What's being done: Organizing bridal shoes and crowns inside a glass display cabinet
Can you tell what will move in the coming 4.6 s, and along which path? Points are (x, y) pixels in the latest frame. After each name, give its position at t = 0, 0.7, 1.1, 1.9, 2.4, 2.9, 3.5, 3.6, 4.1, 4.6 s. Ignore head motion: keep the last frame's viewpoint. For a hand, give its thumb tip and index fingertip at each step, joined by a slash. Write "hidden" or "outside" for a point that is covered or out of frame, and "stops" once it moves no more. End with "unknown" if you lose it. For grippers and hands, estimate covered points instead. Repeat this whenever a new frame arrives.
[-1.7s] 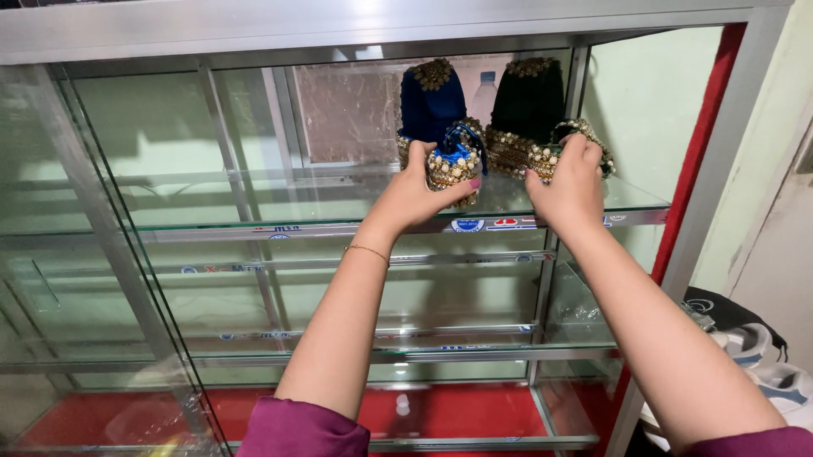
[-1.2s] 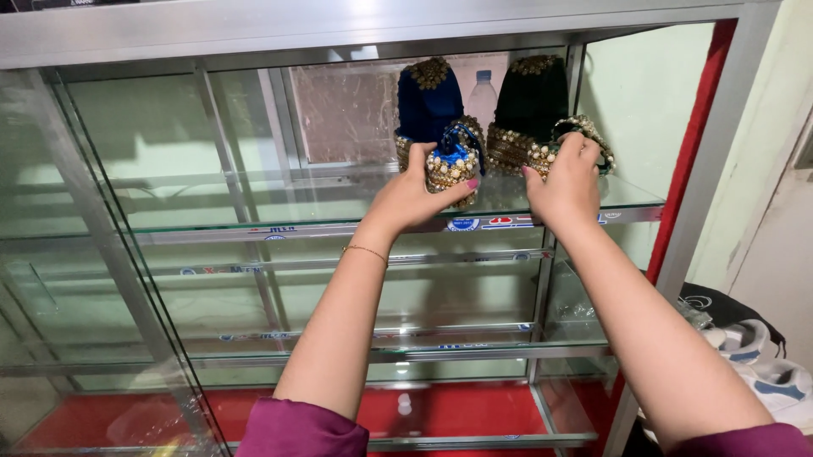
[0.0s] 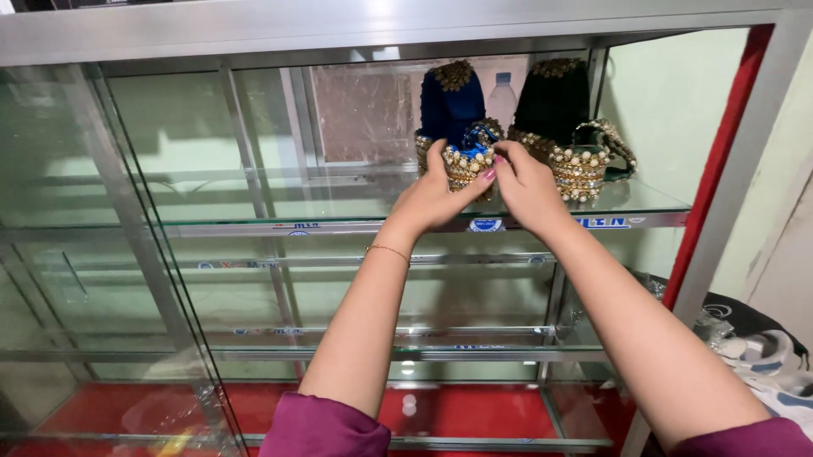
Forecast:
right hand: (499, 161)/(491, 145) (492, 197)/(491, 146) (492, 199)/(492, 148) (563, 171)/(576, 128) (563, 178)/(573, 144) (484, 206)/(480, 141) (474, 205)/(480, 142) (475, 207)/(480, 141) (477, 205)/(481, 141) (476, 201)/(479, 148)

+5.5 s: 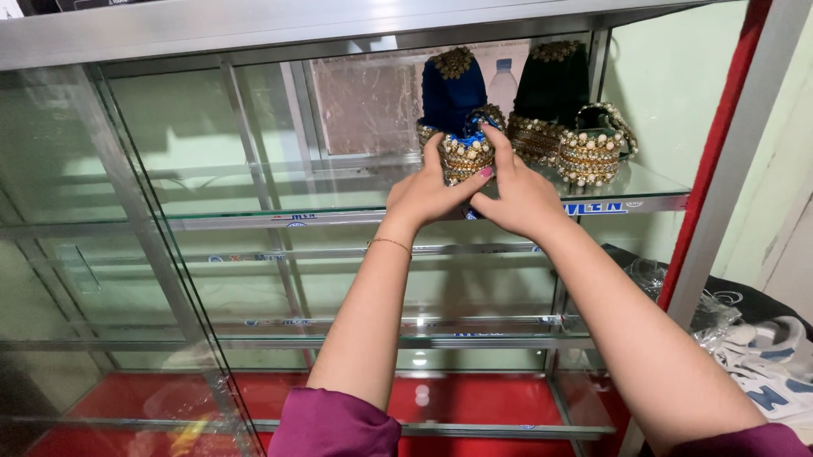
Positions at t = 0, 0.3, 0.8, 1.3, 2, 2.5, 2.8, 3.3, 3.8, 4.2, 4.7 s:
dark green velvet headdress with gold beading: (565, 114) (565, 114) (565, 114) (565, 108) (554, 100) (559, 101) (559, 101) (562, 104) (560, 117) stops
left hand: (487, 173)/(439, 135) (485, 170)/(444, 134) (485, 173)/(441, 133) (493, 167)/(463, 119) (494, 166)/(486, 130) (488, 165)/(482, 132) (489, 166)/(483, 130) (495, 176)/(480, 124) (498, 182)/(483, 131) (558, 227)/(551, 174) (761, 411)/(766, 345)
right hand: (483, 194)/(488, 126) (480, 195)/(484, 131) (496, 185)/(489, 132) (573, 167)/(569, 129) (564, 159)/(569, 127) (561, 158)/(565, 130) (556, 162)/(569, 120) (562, 166)/(602, 117) (581, 192)/(618, 134) (623, 251)/(652, 195) (812, 415)/outside

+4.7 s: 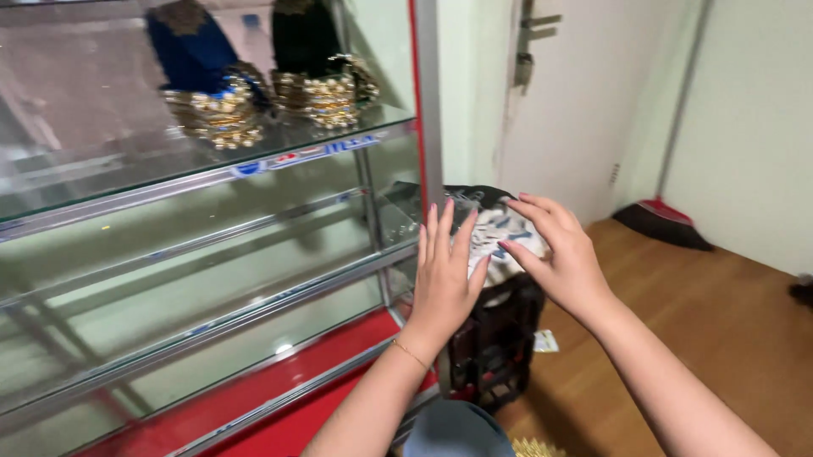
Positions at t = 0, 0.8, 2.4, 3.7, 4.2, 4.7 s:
gold leaf arched crown: (536, 448) (536, 448) (536, 448) (538, 414) (534, 434) (545, 405)
left hand: (487, 258)/(475, 212) (593, 392)/(587, 350) (541, 435)/(536, 443) (514, 426)/(524, 413) (512, 424)/(513, 414) (528, 406)/(505, 394)
right hand: (505, 247)/(508, 203) (604, 376)/(604, 354) (547, 434)/(544, 431) outside outside/(510, 453) (514, 425)/(519, 413)

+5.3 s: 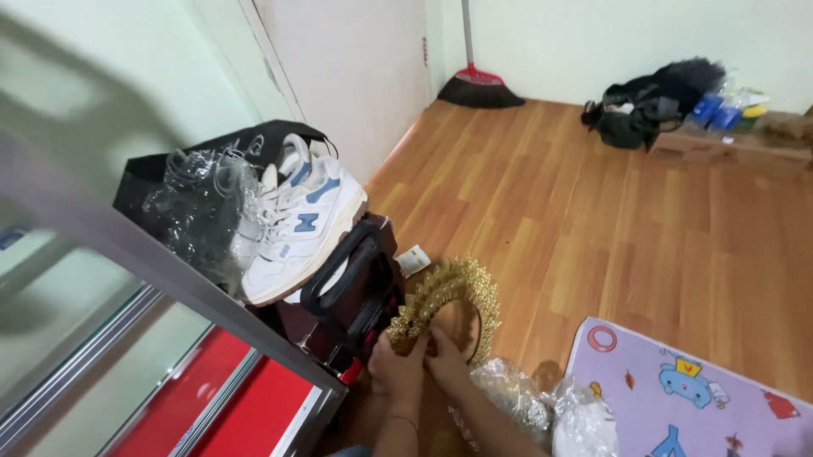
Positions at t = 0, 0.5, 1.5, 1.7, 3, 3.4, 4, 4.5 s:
gold leaf arched crown: (451, 294) (485, 258) (436, 353) (320, 444) hidden hidden hidden hidden
left hand: (425, 338)/(395, 331) (434, 325)/(417, 308) outside outside unknown
right hand: (423, 351)/(418, 330) (428, 337)/(421, 321) outside/(420, 425) outside unknown

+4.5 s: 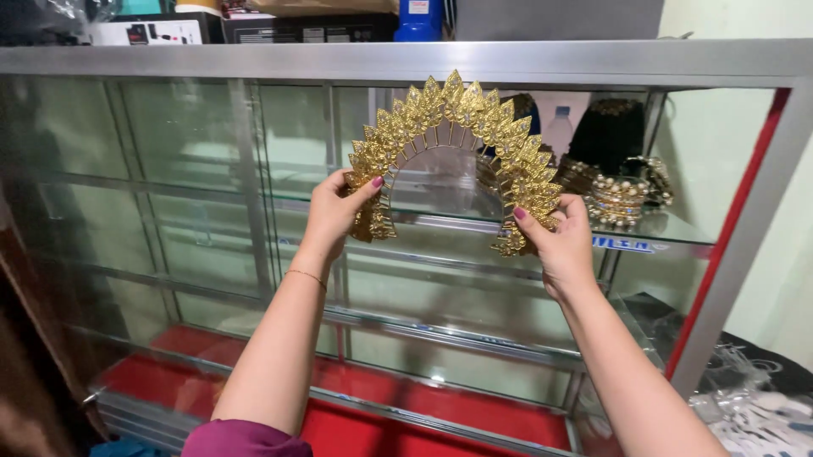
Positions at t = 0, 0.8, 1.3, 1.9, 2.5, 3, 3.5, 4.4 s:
gold leaf arched crown: (452, 137) (443, 138) (421, 141) (415, 128) (413, 146) (412, 164) (410, 174) (415, 182)
left hand: (385, 181)/(370, 178) (369, 176)/(358, 172) (359, 165)/(349, 162) (360, 149)/(347, 155) (362, 157)/(342, 155) (363, 162)/(344, 161) (371, 176)/(357, 174) (375, 179)/(364, 177)
right hand: (519, 210)/(546, 201) (501, 213)/(528, 207) (477, 197)/(505, 194) (454, 172)/(496, 172) (454, 174)/(489, 175) (456, 180)/(488, 177) (455, 181)/(478, 188) (454, 182)/(487, 186)

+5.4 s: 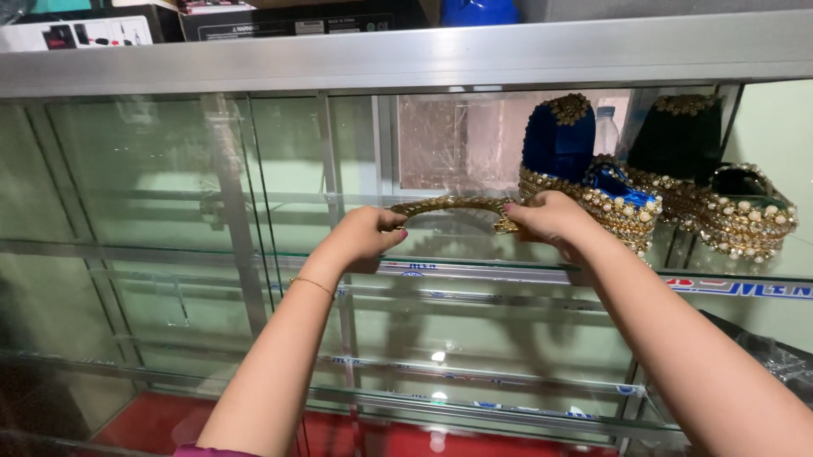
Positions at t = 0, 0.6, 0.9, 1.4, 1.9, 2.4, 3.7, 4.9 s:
left hand: (402, 237)/(405, 223) (397, 236)/(396, 220) (391, 233)/(397, 219) (391, 234)/(394, 217) (387, 233)/(387, 219) (383, 233)/(385, 220) (380, 232)/(382, 220) (380, 232)/(379, 221)
right hand: (499, 213)/(518, 217) (481, 233)/(513, 218) (486, 233)/(513, 214) (502, 223)/(500, 202) (505, 241)/(500, 229) (501, 241)/(499, 228) (508, 235)/(505, 227) (505, 231)/(493, 225)

